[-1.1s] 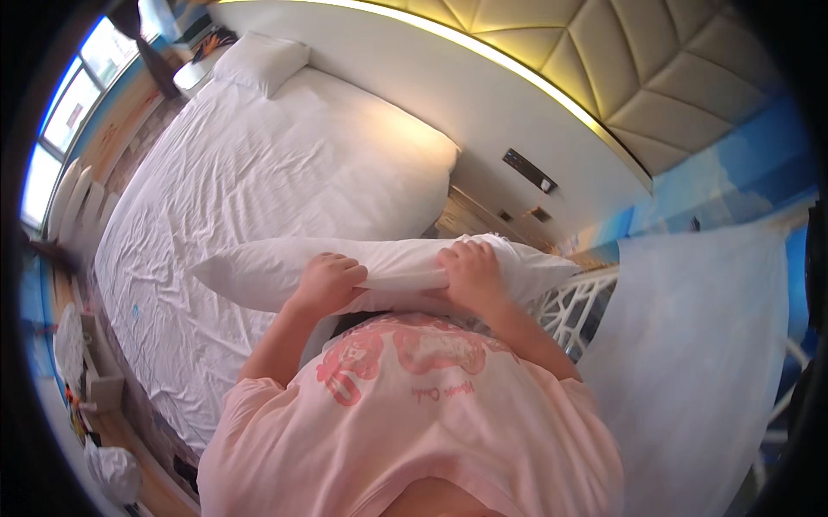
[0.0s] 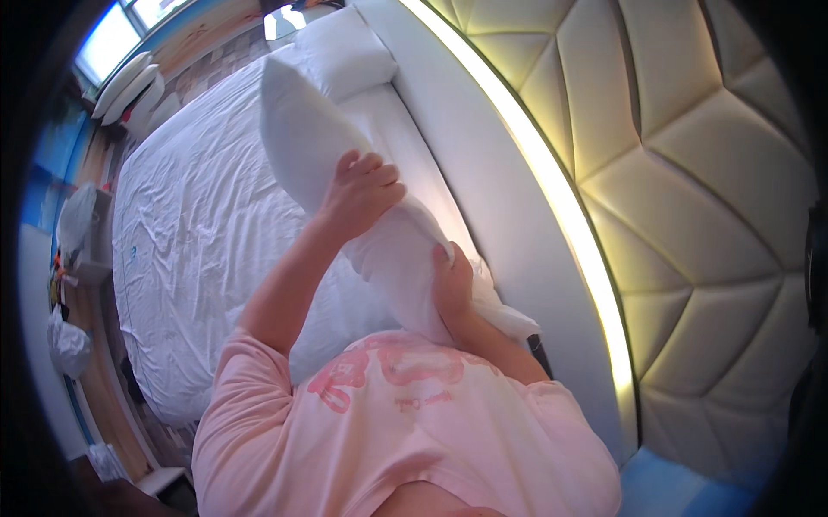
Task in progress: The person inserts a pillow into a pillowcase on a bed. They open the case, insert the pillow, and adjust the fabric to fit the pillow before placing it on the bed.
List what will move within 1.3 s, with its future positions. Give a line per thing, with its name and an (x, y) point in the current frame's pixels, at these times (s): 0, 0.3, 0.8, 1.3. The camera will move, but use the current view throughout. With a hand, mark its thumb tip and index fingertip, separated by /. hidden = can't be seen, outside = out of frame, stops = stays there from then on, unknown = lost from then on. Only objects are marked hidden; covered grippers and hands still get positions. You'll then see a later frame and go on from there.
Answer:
white pillow in pillowcase: (375, 213) (405, 163) (404, 188) (408, 191)
left hand: (388, 201)/(391, 198) (440, 141)/(437, 138) (411, 286)/(383, 273) (423, 315)/(403, 295)
right hand: (437, 249)/(436, 252) (466, 184)/(467, 189) (441, 253)/(439, 229) (447, 267)/(445, 241)

